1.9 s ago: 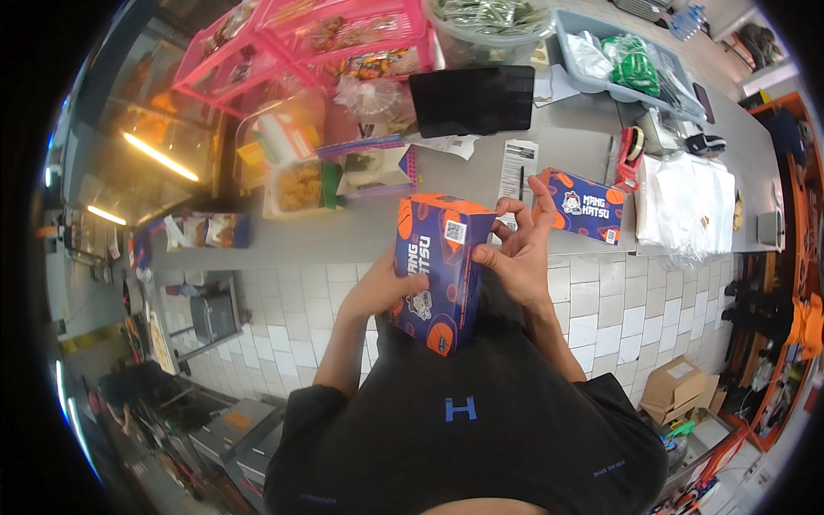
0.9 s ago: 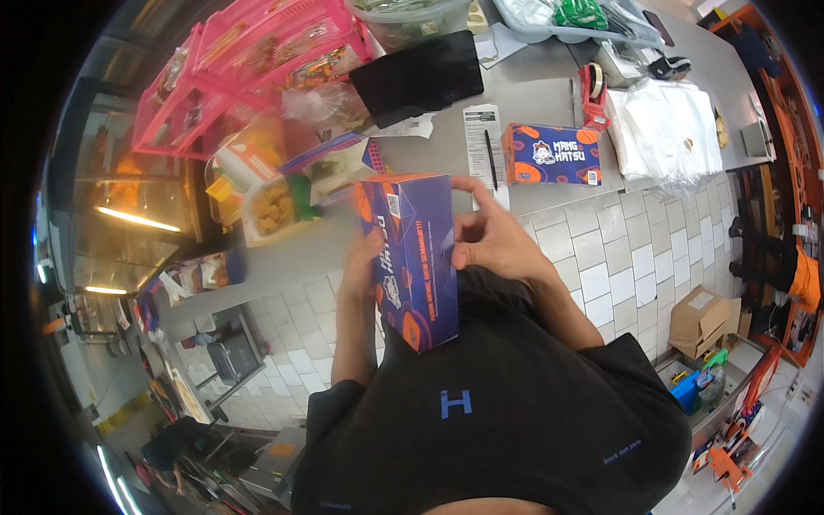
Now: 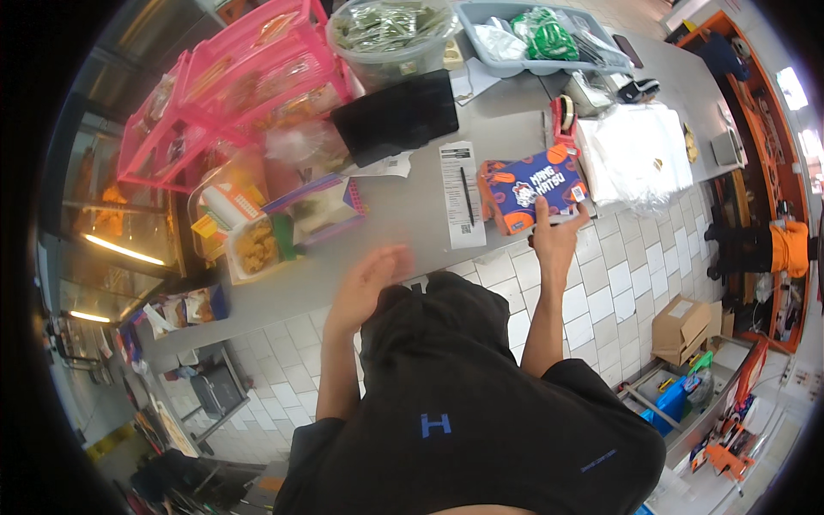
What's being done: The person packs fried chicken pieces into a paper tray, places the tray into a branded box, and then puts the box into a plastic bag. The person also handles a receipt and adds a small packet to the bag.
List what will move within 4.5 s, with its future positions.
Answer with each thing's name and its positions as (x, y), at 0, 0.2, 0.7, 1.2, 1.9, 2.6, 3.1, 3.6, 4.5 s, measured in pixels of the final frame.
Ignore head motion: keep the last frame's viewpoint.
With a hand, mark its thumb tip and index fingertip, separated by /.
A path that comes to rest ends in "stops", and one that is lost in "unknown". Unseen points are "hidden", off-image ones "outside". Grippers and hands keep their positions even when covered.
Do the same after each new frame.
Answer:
purple and orange meal box: (197, 308) (197, 308) (196, 309) (201, 324) (205, 312) (216, 325) (230, 322) (242, 341) (349, 214)
left hand: (385, 254)/(403, 245) (353, 284)/(370, 284) (219, 325)/(226, 323) (256, 320)/(258, 320) (215, 290)/(194, 290) (219, 316)/(212, 302) (227, 325)/(219, 309) (246, 361)/(234, 338) (323, 260)/(328, 237)
right hand: (541, 198)/(579, 205) (543, 207)/(572, 208) (449, 190)/(462, 168) (230, 305)/(221, 278) (234, 292)/(232, 259) (263, 310)/(241, 301) (279, 318)/(267, 311) (248, 326)/(244, 300) (591, 151)/(578, 157)

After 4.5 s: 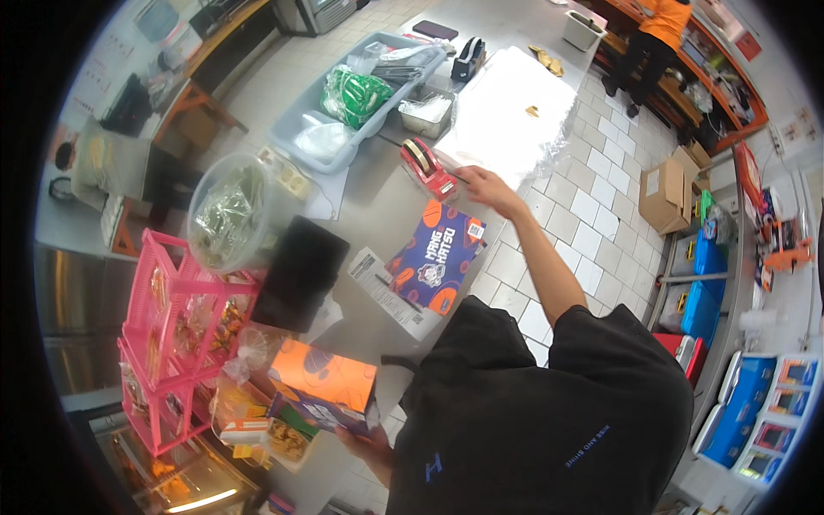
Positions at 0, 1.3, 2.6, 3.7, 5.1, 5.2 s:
purple and orange meal box: (324, 384) (392, 234) (436, 251) stops
clear plastic bag: hidden hidden (505, 133) (506, 137) (523, 97) (518, 98)
left hand: (334, 430)/(326, 404) (358, 293)/(374, 263) (347, 334)/(329, 319) (352, 334)/(343, 318) (336, 305)/(329, 276) (346, 287)/(339, 258)
right hand: (463, 168)/(459, 178) (409, 247)/(415, 206) (522, 117)/(525, 113) (511, 125)/(519, 128) (544, 20)/(534, 49) (528, 22)/(528, 47)

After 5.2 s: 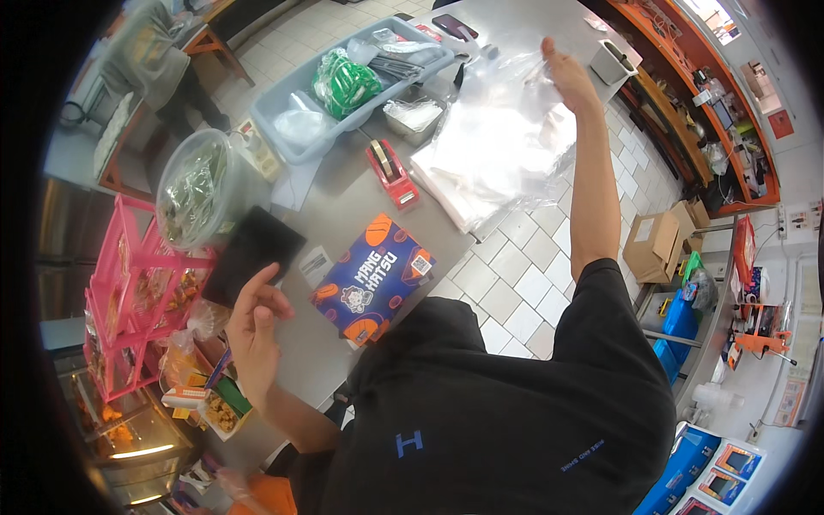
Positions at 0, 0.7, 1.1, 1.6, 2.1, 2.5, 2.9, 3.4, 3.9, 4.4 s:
clear plastic bag: (512, 118) (504, 45) (497, 145) (367, 188) (264, 430) (302, 440) (306, 394) (323, 386) (271, 376) (231, 319)
left hand: (265, 306)/(273, 266) (266, 304)/(281, 261) (335, 329)/(347, 178) (254, 300)/(278, 257) (283, 442)/(278, 447) (273, 443)/(263, 447) (296, 450)/(301, 450) (301, 437)/(295, 410) (303, 416)/(259, 392) (247, 356)/(233, 341)
right hand: (546, 39)/(541, 66) (552, 23)/(546, 28) (644, 113)/(558, 75) (335, 225)/(326, 200) (253, 454)/(240, 432) (322, 455)/(292, 441) (300, 343)/(264, 326) (335, 353)/(308, 337) (305, 408)/(271, 393) (462, 249)/(452, 228)

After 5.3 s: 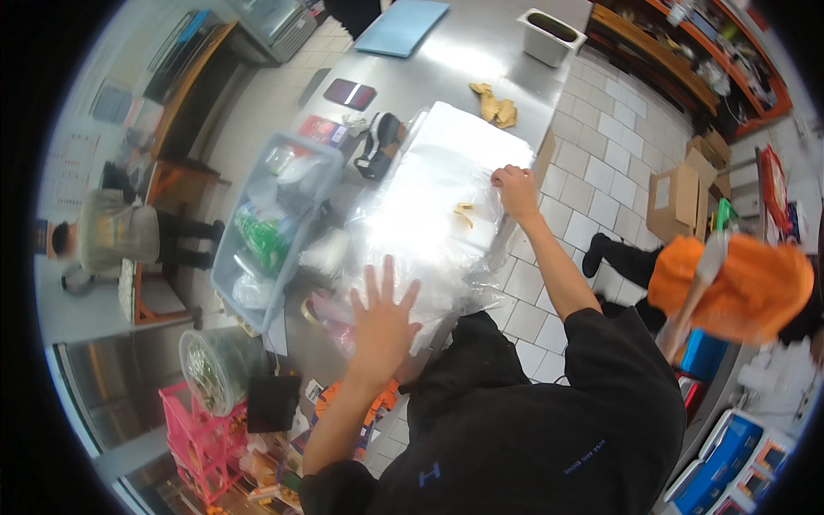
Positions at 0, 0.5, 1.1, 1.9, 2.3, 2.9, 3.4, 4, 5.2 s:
large clear plastic bag: (470, 167) (476, 150) (688, 266) (609, 497) outside (317, 506) outside outside (356, 484)
left hand: (418, 327)/(419, 282) (488, 251)/(484, 220) (555, 266)/(479, 143) (510, 491)/(561, 460) outside outside outside outside outside
right hand: (498, 180)/(497, 178) (450, 82)/(450, 82) (664, 92)/(653, 83) (548, 384)/(542, 364) (464, 455)/(456, 434) (281, 487)/(267, 475) outside outside (372, 505)/(352, 496)

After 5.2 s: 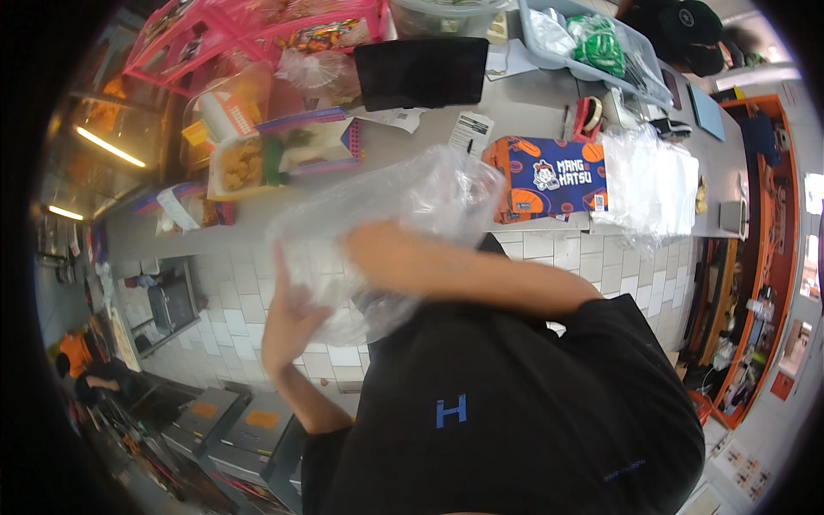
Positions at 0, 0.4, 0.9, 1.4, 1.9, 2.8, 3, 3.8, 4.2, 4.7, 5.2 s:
purple and orange meal box: (500, 189) (500, 189) (500, 189) (500, 189) (500, 189) (500, 189) (500, 189) (460, 182) (340, 219) (343, 229) (343, 229)
purple and orange meal box: hidden hidden hidden hidden (486, 184) (486, 184) (486, 184) (486, 184) (486, 184) (513, 178) (379, 194)
purple and orange meal box: (554, 178) (554, 178) (546, 175) (496, 240) (375, 205) (400, 182) (393, 181) (397, 192) stops
large clear plastic bag: (386, 238) (329, 254) (388, 206) (380, 208) (387, 223) (362, 214) (363, 212) (350, 217) (354, 219) (352, 220) (316, 221)
left hand: (313, 313)/(286, 259) (294, 312)/(256, 282) (345, 282)/(302, 246) (346, 262)/(321, 229) (323, 274)/(324, 248) (328, 265)/(299, 207) (325, 266)/(300, 206) (320, 260)/(293, 208) (300, 263)/(275, 213) (288, 269)/(266, 220) (288, 262)/(257, 207)
right hand: (371, 283)/(359, 246) (374, 290)/(340, 263) (556, 209)/(516, 141) (445, 263)/(447, 159) (360, 214)/(394, 162) (369, 195)/(412, 157) (364, 204)/(395, 157) (482, 231)/(471, 138) (324, 238)/(349, 191) (526, 197)/(506, 140) (383, 257)/(385, 142)

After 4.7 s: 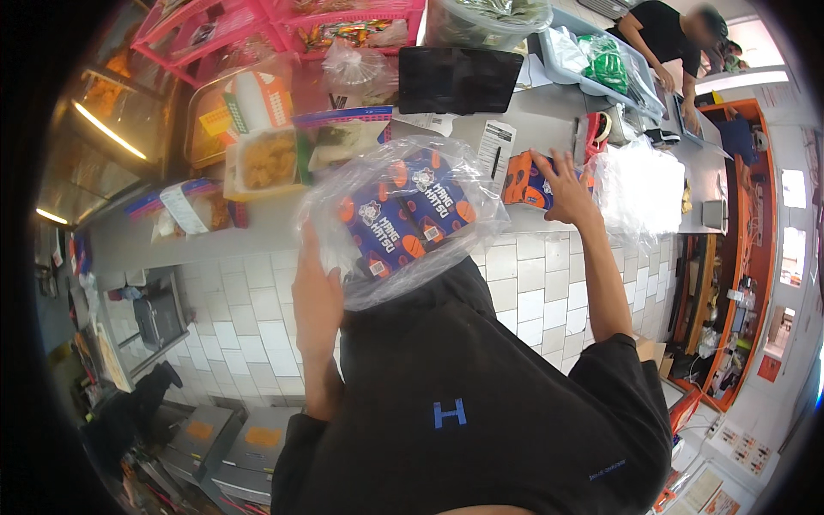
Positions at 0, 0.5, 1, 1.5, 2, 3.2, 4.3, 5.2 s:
purple and orange meal box: (547, 184) (490, 194) (444, 176) (441, 189) (441, 189) (441, 189) (441, 189) (438, 201)
purple and orange meal box: (559, 182) (559, 182) (559, 182) (541, 182) (607, 124) (394, 229) (376, 225) (384, 233)
large clear plastic bag: (402, 221) (373, 221) (412, 217) (426, 224) (419, 226) (396, 223) (392, 234) (396, 228)
left hand: (330, 273)/(305, 220) (337, 265)/(306, 204) (312, 277)/(339, 252) (320, 293)/(302, 250) (358, 297)/(306, 214) (350, 287)/(313, 233) (316, 300)/(303, 270) (266, 284)/(206, 205)
right hand: (551, 201)/(538, 150) (475, 254)/(471, 146) (434, 211)/(455, 165) (546, 201)/(526, 158) (607, 156)/(616, 97) (434, 263)/(426, 246) (400, 259)/(358, 228) (509, 173)/(512, 122)

